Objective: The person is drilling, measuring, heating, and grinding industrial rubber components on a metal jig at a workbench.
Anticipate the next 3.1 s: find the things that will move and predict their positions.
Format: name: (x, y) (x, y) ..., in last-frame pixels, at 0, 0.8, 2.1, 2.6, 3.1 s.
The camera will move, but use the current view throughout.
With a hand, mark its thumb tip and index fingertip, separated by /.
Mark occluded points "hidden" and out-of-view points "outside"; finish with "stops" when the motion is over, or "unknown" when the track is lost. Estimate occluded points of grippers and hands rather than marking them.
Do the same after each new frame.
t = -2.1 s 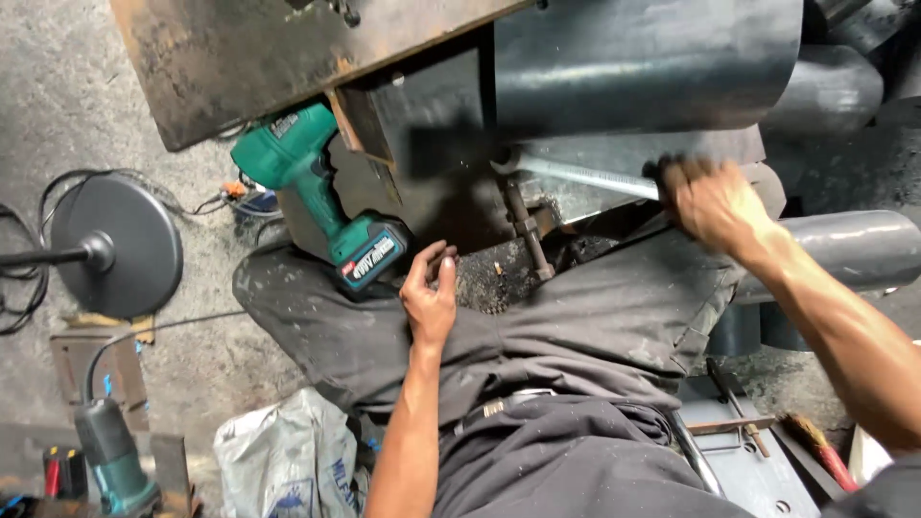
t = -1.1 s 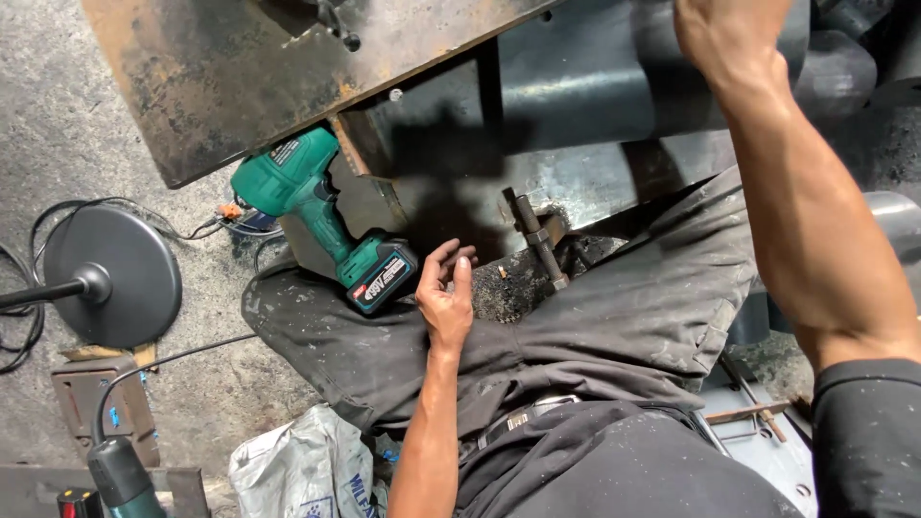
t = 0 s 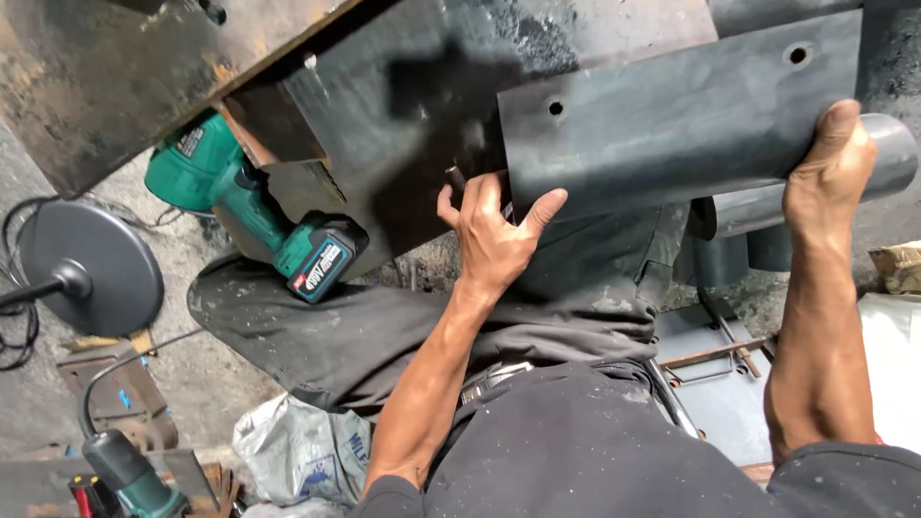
black rubber fender with two drilled holes: (676, 127) (667, 167) stops
teal corded die grinder: (135, 478) (135, 478) (217, 446) (769, 356) (736, 350)
left hand: (563, 201)/(517, 181) (212, 448)/(193, 450) (246, 495)/(235, 440) (805, 442)/(879, 483) (776, 338)/(784, 321)
right hand: (841, 124)/(808, 156) (520, 338)/(504, 324) (418, 372)/(407, 345) (762, 502)/(740, 403) (726, 420)/(721, 365)

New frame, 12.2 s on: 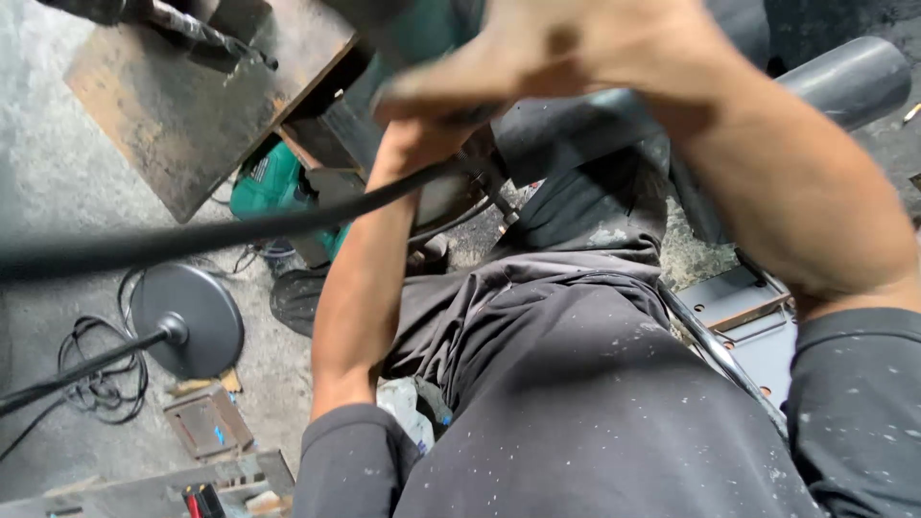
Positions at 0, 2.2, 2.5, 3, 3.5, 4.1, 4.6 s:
black rubber fender with two drilled holes: (583, 127) (583, 127) (583, 127) (583, 127) (633, 9) (644, 59) outside
teal corded die grinder: (417, 36) outside (219, 505) (140, 490) stops
left hand: (325, 115)/(302, 93) outside outside (443, 193)/(432, 165) (500, 119)/(482, 74) (568, 122)/(533, 109) outside
right hand: (419, 116)/(390, 73) (497, 224)/(487, 208) (557, 237)/(538, 211) (536, 141)/(533, 79) (915, 75)/(874, 83) (770, 53)/(748, 85) (900, 59)/(853, 31)

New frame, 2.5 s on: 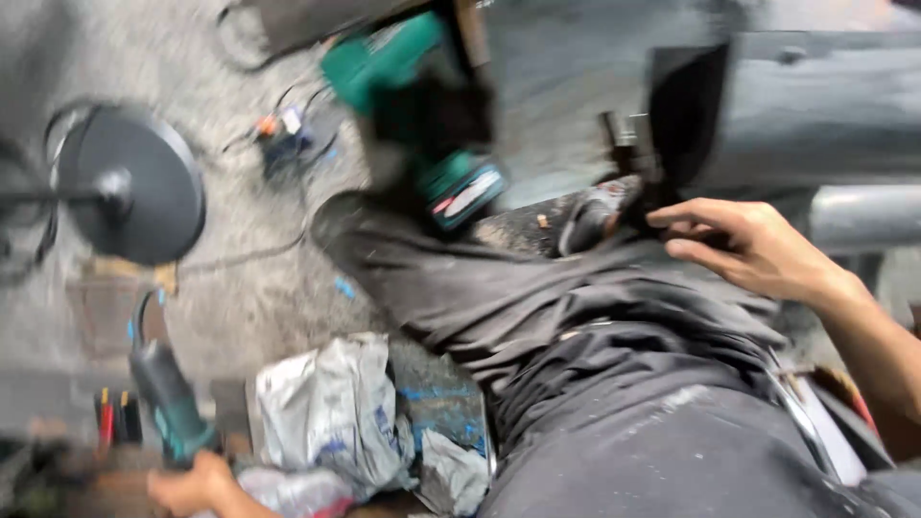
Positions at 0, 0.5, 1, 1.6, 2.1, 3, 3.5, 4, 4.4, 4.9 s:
black rubber fender with two drilled holes: (806, 112) (806, 112) (916, 22) (839, 84) outside hidden hidden hidden hidden hidden
teal corded die grinder: (176, 414) (170, 396) stops
green cordless blower gun: (417, 122) (417, 122) (417, 122) (417, 122) (417, 122) (417, 122) (417, 122) (337, 219) (419, 255) (401, 206)
left hand: (200, 453)/(165, 467) (589, 160)/(593, 125) (682, 99)/(697, 41) (738, 127)/(693, 100) outside (509, 194)/(510, 183) (309, 130)/(303, 135) (347, 216)/(355, 192) (425, 246)/(439, 243) (453, 202)/(441, 195)
right hand: (674, 244)/(658, 211) (717, 137)/(758, 66) outside outside/(887, 150) outside (852, 103)/(849, 88) (755, 118)/(769, 98) (748, 133)/(754, 119) (746, 129)/(749, 118) (739, 132)/(744, 117)

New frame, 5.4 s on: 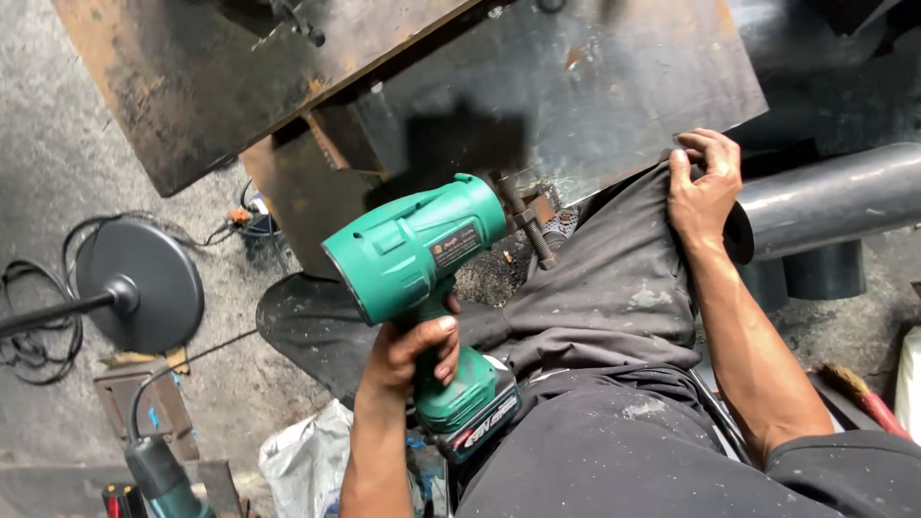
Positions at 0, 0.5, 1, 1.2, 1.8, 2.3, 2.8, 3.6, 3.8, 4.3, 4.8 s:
green cordless blower gun: (429, 295) (302, 267) (502, 306) (482, 287) (503, 224) (309, 285) (312, 218) (295, 206) (282, 220) (285, 290) (306, 288)
left hand: (445, 322)/(452, 304) (336, 273)/(341, 251) (494, 348)/(493, 334) (486, 334)/(484, 320) (530, 257)/(522, 236) (268, 300)/(331, 264) (275, 201)/(306, 191) (298, 203)/(274, 207) (284, 219)/(262, 230) (292, 303)/(275, 311) (317, 298)/(299, 311)
right hand: (679, 152)/(683, 137) (670, 151)/(674, 136) (687, 147)/(693, 135) (681, 148)/(687, 135) (679, 149)/(681, 137) (688, 167)/(684, 154) (665, 206)/(667, 181) (718, 271)/(725, 261) (729, 248)/(747, 226) (799, 162)/(822, 164) (678, 215)/(677, 211)

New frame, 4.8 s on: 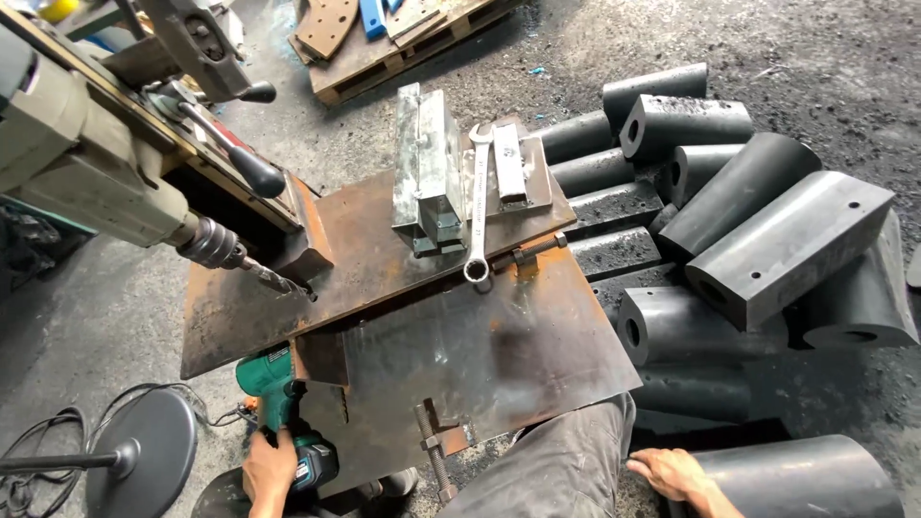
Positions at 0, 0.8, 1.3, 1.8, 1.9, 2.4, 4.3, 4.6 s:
green cordless blower gun: (281, 410) (273, 416) (281, 410) (280, 410) (280, 414) (271, 412) (269, 358) (279, 364)
smooth black rubber fender: (789, 482) (789, 482) (789, 482) (789, 482) (789, 482) (774, 476) hidden (744, 497)
left hand: (285, 424)/(267, 433) (277, 432)/(260, 437) (286, 430)/(271, 438) (287, 431)/(268, 442) (287, 431)/(268, 441) (277, 429)/(256, 437) (270, 359)/(250, 370) (284, 368)/(263, 379)

